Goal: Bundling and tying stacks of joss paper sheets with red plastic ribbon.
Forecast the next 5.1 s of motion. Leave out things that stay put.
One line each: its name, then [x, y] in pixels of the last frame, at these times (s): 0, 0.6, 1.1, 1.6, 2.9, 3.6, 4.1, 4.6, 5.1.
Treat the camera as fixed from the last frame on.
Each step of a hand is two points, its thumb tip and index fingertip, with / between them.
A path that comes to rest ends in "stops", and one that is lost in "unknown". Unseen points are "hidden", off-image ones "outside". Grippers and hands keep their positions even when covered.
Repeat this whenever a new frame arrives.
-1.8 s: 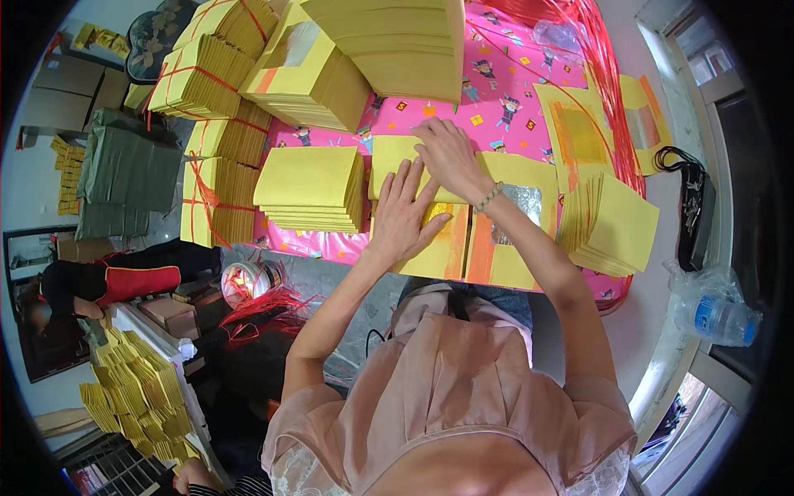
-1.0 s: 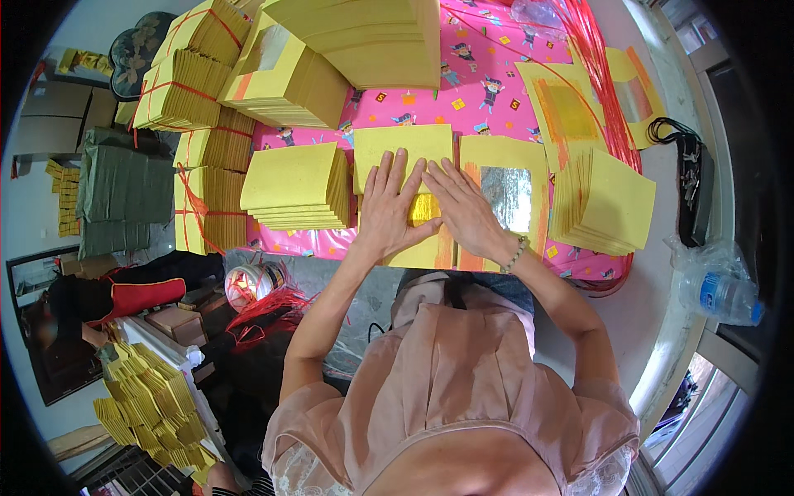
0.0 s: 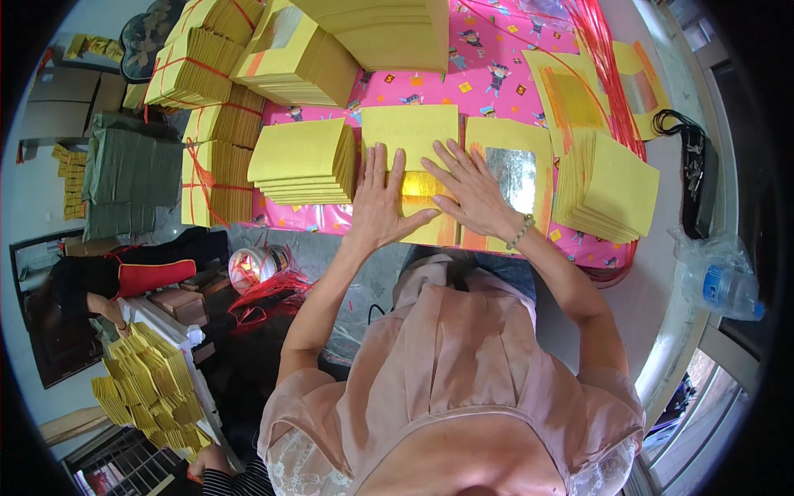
folded yellow joss paper packet: [409, 136] [407, 133] [398, 110] [291, 132] hidden hidden hidden hidden hidden
stack of folded yellow joss paper: [303, 160] [303, 160] [303, 160] [303, 160] [302, 170] [301, 169] [292, 165] [343, 160] [424, 149]
left hand: [433, 211]/[399, 151] [422, 190]/[408, 170] [399, 130]/[393, 123] [274, 147]/[264, 144] [304, 184]/[257, 203] [298, 169]/[304, 170] [274, 169]/[284, 152] [301, 151]/[325, 128] [357, 122]/[392, 99]
right hand: [437, 198]/[426, 160] [439, 166]/[435, 147] [440, 154]/[440, 132] [330, 107]/[332, 89] [321, 154]/[319, 125] [318, 156]/[318, 130] [302, 141]/[316, 117] [348, 111]/[372, 90] [491, 104]/[498, 61]

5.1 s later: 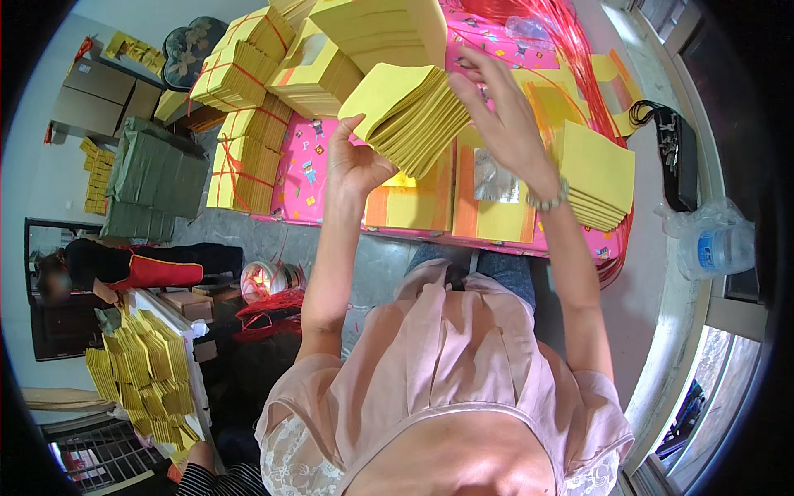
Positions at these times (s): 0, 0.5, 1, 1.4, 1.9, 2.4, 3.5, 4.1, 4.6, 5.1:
stack of folded yellow joss paper: [404, 117] [454, 99] [462, 101] [461, 102] [460, 102] [459, 104] [622, 133] [609, 146] [598, 163] [593, 165]
left hand: [362, 113]/[390, 100] [388, 103]/[425, 92] [399, 108]/[433, 95] [397, 109]/[433, 96] [400, 108]/[428, 97] [403, 108]/[428, 99] [616, 89]/[612, 103] [611, 116]/[606, 127] [601, 133]/[597, 143] [603, 135]/[601, 147]
right hand: [451, 84]/[462, 61] [447, 163]/[477, 125] [450, 163]/[472, 133] [451, 161]/[472, 133] [449, 159]/[473, 133] [448, 158]/[473, 132] [574, 249]/[593, 237] [646, 215]/[661, 211] [623, 222]/[632, 217] [610, 221]/[616, 216]

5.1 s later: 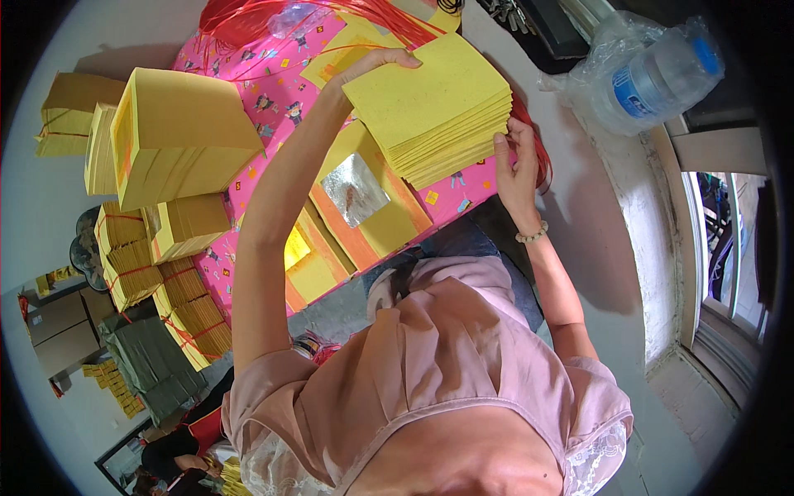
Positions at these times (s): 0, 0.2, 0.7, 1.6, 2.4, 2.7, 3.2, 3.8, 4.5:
stack of folded yellow joss paper: [431, 107] [432, 108] [436, 111] [447, 114] stops
red plastic ribbon strand: hidden hidden hidden hidden [502, 84] [507, 51] [430, 95] [429, 103] [449, 119]
left hand: [420, 63]/[433, 71] [421, 63]/[433, 72] [429, 71]/[429, 73] [442, 114]/[442, 78] [441, 117]/[441, 78] [442, 115]/[441, 78] [438, 114]/[427, 68] [418, 60]/[411, 62] [417, 61]/[407, 57]
right hand: [499, 135]/[504, 122] [498, 136]/[504, 123] [521, 110]/[532, 86] [455, 134]/[457, 107] [506, 91]/[513, 92] [519, 98]/[529, 95] [458, 139]/[456, 119] [457, 148]/[455, 124] [495, 149]/[476, 157]

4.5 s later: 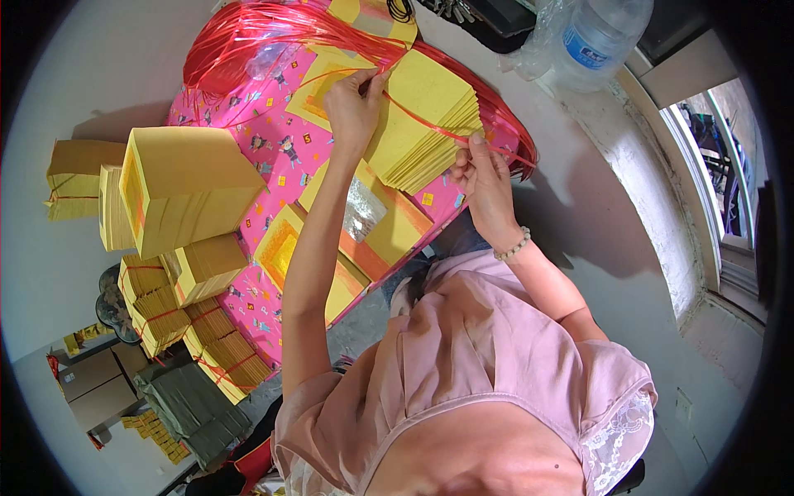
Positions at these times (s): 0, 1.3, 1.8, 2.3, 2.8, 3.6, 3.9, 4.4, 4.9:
stack of folded yellow joss paper: [419, 120] [411, 122] [411, 123] [405, 126] [388, 122] [389, 100] [413, 105] [416, 121] [430, 123]
red plastic ribbon strand: [424, 122] [418, 123] [416, 126] [409, 130] [403, 168] [425, 26] [433, 34] [433, 56] [431, 75]
left hand: [383, 75]/[374, 74] [392, 91]/[403, 95] [388, 91]/[402, 93] [374, 89]/[390, 90] [345, 92]/[366, 85] [308, 102]/[321, 85] [347, 130]/[358, 111] [378, 163]/[386, 142] [348, 120]/[354, 100]
right hand: [472, 139]/[458, 151] [463, 168]/[454, 171] [459, 170]/[452, 173] [461, 163]/[454, 163] [461, 101]/[457, 104] [406, 39]/[403, 41] [416, 45]/[414, 47] [414, 67]/[416, 69] [418, 75]/[417, 77]

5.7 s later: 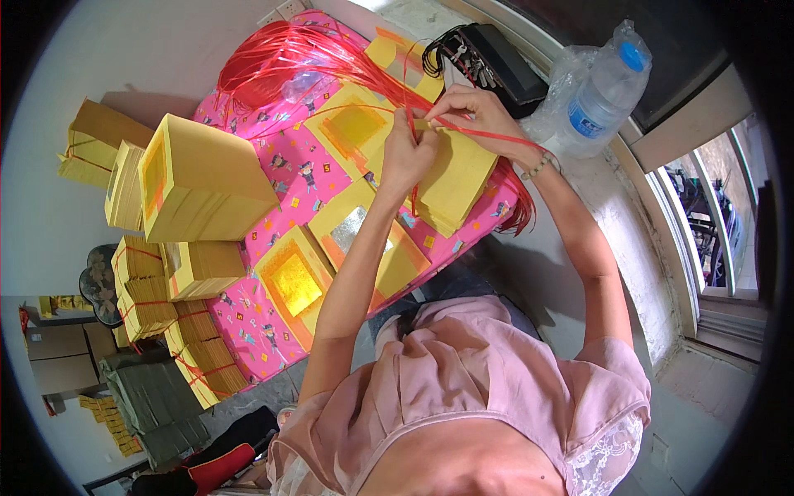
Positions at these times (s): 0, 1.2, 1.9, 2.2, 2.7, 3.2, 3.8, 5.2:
red plastic ribbon strand: [440, 125] [448, 136] [449, 135] [448, 133] [441, 132] [430, 130] [440, 124] [453, 156]
left hand: [422, 122]/[422, 124] [437, 113]/[441, 121] [441, 107]/[445, 116] [441, 105]/[445, 114] [430, 103]/[442, 117] [421, 106]/[434, 126] [432, 129]/[437, 123] [418, 163]/[425, 156]
right hand: [439, 121]/[436, 119] [456, 131]/[467, 128] [454, 132]/[462, 129] [453, 132]/[464, 130] [447, 133]/[462, 133] [437, 110]/[435, 99] [444, 105]/[452, 115] [499, 153]/[505, 155]

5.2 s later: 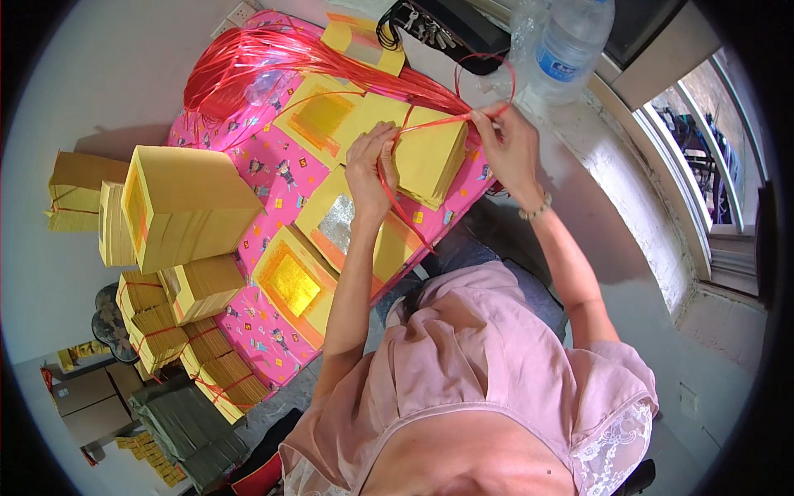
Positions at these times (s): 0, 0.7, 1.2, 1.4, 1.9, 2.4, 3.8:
red plastic ribbon strand: [424, 125] [401, 137] [400, 140] [392, 161] [406, 154] [411, 150] [414, 154]
left hand: [390, 140]/[396, 131] [343, 109]/[350, 109] [356, 118]/[365, 125] [335, 118]/[351, 128] [333, 153]/[347, 142] [349, 146]/[360, 135] [354, 154]/[367, 147]
right hand: [472, 114]/[479, 115] [462, 171]/[457, 175] [458, 175]/[456, 175] [462, 167]/[460, 169] [472, 150]/[469, 147] [474, 128]/[463, 123] [465, 125]/[456, 118]

